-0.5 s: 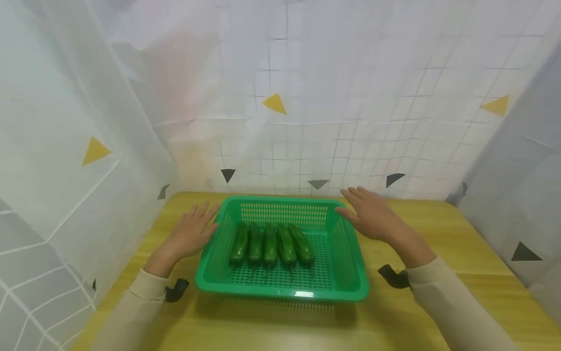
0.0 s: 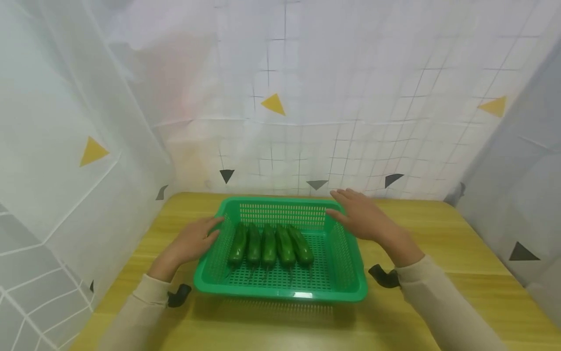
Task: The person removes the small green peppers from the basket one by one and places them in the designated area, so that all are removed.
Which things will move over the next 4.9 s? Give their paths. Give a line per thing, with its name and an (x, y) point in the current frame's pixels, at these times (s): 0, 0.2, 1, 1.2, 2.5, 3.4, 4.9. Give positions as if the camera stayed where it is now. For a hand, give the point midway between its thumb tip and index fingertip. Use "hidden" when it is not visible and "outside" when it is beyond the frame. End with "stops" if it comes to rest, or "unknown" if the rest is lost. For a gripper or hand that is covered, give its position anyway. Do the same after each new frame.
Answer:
right hand: (335, 202) (329, 204) (319, 203) unknown

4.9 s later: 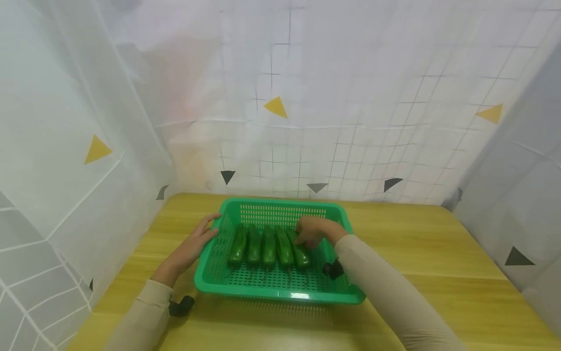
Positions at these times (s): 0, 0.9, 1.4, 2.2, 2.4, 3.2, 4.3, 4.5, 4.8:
small green pepper: (299, 250) (298, 240) (297, 233) (310, 223) (313, 223) (332, 217) (352, 220) (355, 219) (361, 220)
right hand: (303, 243) (301, 229) (301, 220) (313, 211) (316, 210) (336, 207) (356, 208) (359, 209) (365, 209)

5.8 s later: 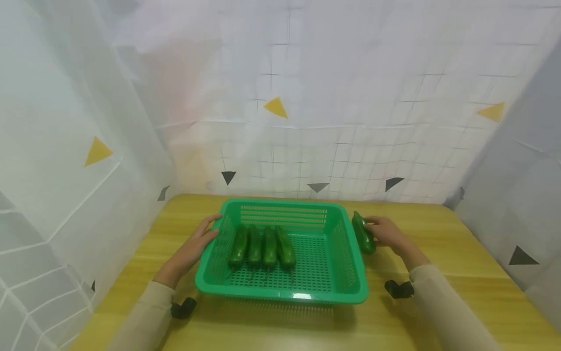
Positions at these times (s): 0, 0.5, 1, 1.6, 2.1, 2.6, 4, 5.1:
right hand: (370, 224) (367, 232) (365, 235) (365, 217) (359, 203) (349, 195) (311, 198) (296, 218)

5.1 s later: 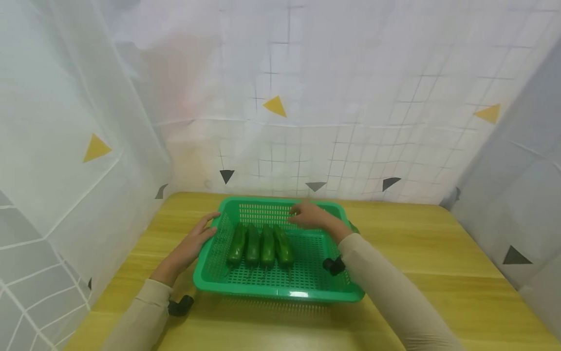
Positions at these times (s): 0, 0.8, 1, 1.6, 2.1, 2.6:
small green pepper: (283, 246) (283, 246) (283, 246) (282, 246) (283, 239) (283, 227)
right hand: (294, 217) (289, 232) (289, 235) (288, 238) (289, 227) (290, 215)

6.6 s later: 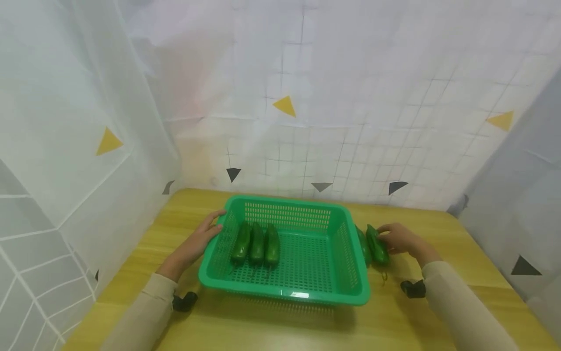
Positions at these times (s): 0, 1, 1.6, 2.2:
right hand: (383, 236) (386, 230) (374, 211) (356, 198)

